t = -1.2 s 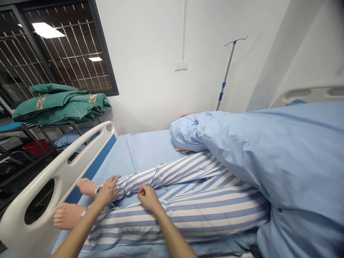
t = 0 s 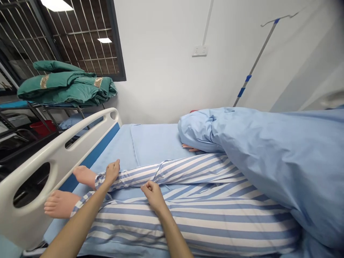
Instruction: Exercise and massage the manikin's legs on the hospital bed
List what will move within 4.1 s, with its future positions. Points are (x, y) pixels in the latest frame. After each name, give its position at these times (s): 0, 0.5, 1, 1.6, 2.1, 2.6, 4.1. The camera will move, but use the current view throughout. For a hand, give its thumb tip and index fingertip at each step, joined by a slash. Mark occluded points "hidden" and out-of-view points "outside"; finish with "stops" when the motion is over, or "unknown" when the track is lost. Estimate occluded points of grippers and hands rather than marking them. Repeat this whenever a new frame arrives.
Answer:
left hand: (119, 159)/(120, 169) (121, 165)/(122, 170) (119, 168)/(121, 170) (121, 161)/(125, 168) (124, 162)/(126, 169) (131, 158)/(133, 166) (131, 159)/(132, 166)
right hand: (143, 185)/(145, 190) (130, 178)/(136, 182) (117, 163)/(120, 171) (124, 158)/(122, 166) (127, 161)/(128, 166) (133, 154)/(130, 163) (133, 152)/(134, 159)

